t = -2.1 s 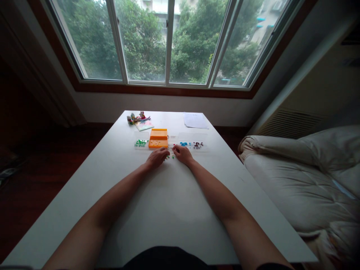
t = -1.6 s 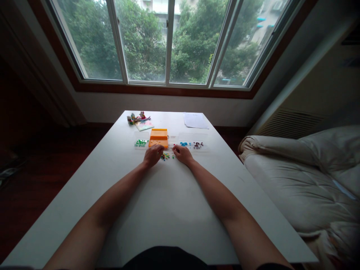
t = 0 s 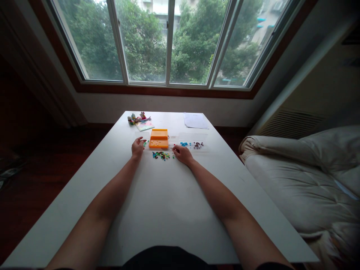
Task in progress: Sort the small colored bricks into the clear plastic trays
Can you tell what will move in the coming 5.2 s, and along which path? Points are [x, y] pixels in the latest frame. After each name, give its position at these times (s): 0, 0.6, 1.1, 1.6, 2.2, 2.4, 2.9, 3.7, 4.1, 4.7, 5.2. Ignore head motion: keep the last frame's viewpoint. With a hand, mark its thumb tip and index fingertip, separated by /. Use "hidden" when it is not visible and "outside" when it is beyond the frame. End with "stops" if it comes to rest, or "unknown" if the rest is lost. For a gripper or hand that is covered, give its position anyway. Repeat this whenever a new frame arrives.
small green brick: hidden hidden hidden hidden hidden hidden [161, 147] [139, 140] [138, 139] hidden hidden
left hand: [143, 142]/[143, 138] [170, 160]/[176, 158] [171, 162]/[175, 162] [171, 162]/[172, 163] [170, 160]/[171, 160] [168, 159]/[170, 160] [160, 150]/[163, 150] [139, 142]/[139, 140] [139, 142]/[139, 138] [170, 158]/[174, 153] [174, 154]/[176, 153]
right hand: [175, 151]/[173, 152] [177, 148]/[176, 148] [176, 148]/[175, 149] [175, 150]/[174, 151] [175, 151]/[174, 151] [175, 151]/[174, 151] [175, 151]/[174, 151] [175, 151]/[174, 151] [175, 151]/[174, 151] [180, 146]/[178, 146] [179, 147]/[177, 147]

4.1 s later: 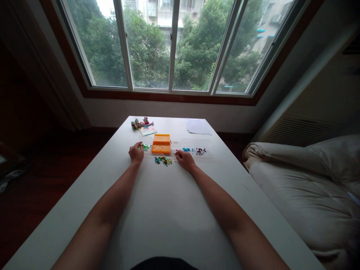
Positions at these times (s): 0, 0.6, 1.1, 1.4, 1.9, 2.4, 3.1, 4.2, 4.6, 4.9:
small green brick: hidden hidden hidden hidden hidden [176, 157] [156, 146] hidden hidden hidden
left hand: [141, 147]/[142, 143] [172, 163]/[176, 159] [176, 159]/[178, 159] [176, 159]/[176, 160] [176, 160]/[176, 159] [174, 159]/[175, 161] [156, 146]/[156, 145] [168, 158]/[170, 158] stops

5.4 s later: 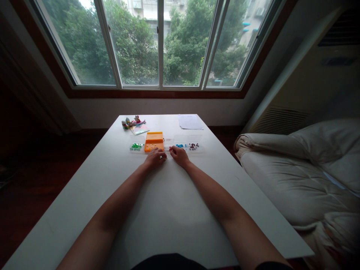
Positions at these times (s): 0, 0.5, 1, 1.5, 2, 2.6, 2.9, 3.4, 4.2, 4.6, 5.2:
small yellow brick: hidden hidden hidden hidden hidden [165, 154] [152, 146] [148, 144] hidden hidden hidden
left hand: [164, 158]/[166, 159] [164, 157]/[167, 157] [165, 159]/[166, 157] [166, 159]/[168, 158] [166, 158]/[169, 159] [165, 154]/[165, 156] [151, 146]/[152, 146] [147, 145]/[149, 144] [149, 152]/[151, 152] [147, 157]/[149, 157] [150, 159]/[151, 158]

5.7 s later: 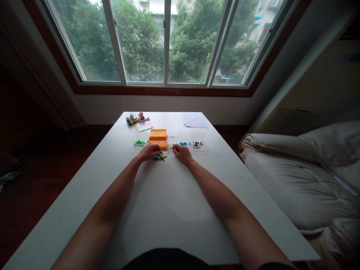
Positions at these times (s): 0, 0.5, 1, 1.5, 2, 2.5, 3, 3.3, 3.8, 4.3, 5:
small dark brown brick: [160, 151] [168, 150] [168, 150] [184, 140] [193, 139] hidden hidden hidden hidden hidden hidden
small dark brown brick: hidden hidden hidden hidden hidden hidden hidden [165, 156] [186, 140] [200, 139] [200, 139]
left hand: [160, 153]/[160, 153] [166, 151]/[166, 151] [168, 151]/[167, 152] [162, 150]/[163, 151] [157, 148]/[158, 148] stops
right hand: [174, 150]/[173, 150] [171, 152]/[169, 150] [170, 152]/[169, 153] [186, 141]/[185, 141] [194, 140]/[193, 140] [167, 158]/[165, 157] [168, 159]/[166, 158] [168, 159]/[166, 159] [187, 141]/[187, 140] [200, 140]/[200, 140] [201, 140]/[200, 139]

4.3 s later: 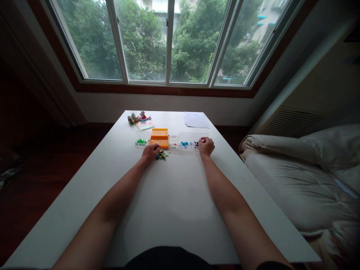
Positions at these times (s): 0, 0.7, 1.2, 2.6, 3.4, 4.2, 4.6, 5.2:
left hand: [160, 149]/[160, 149] [159, 148]/[160, 149] [166, 153]/[168, 153] [157, 147]/[160, 146] [158, 149]/[160, 149] [165, 153]/[168, 154] stops
right hand: [202, 140]/[202, 140] [203, 140]/[202, 140] [194, 140]/[192, 140] [185, 143]/[183, 143] [167, 154]/[163, 152] [173, 149]/[171, 149] stops

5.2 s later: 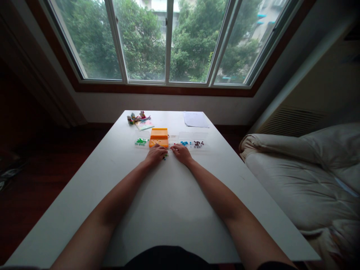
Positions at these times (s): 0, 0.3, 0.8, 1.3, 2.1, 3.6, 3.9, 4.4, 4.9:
small green brick: hidden [167, 152] [149, 139] [146, 140] hidden hidden hidden hidden hidden
small green brick: hidden hidden hidden hidden [157, 151] [143, 140] hidden hidden hidden
left hand: [166, 154]/[169, 154] [166, 152]/[170, 152] [147, 140]/[151, 139] [145, 141]/[148, 139] [156, 153]/[159, 152] [143, 141]/[143, 139] [145, 142]/[147, 142] [148, 144]/[149, 143] [149, 145]/[150, 144]
right hand: [173, 149]/[170, 149] [173, 149]/[170, 150] [172, 149]/[171, 150] [173, 149]/[171, 150] [172, 149]/[171, 150] [173, 150]/[171, 151] [171, 151]/[169, 152] [167, 160]/[166, 159] [171, 153]/[170, 153]

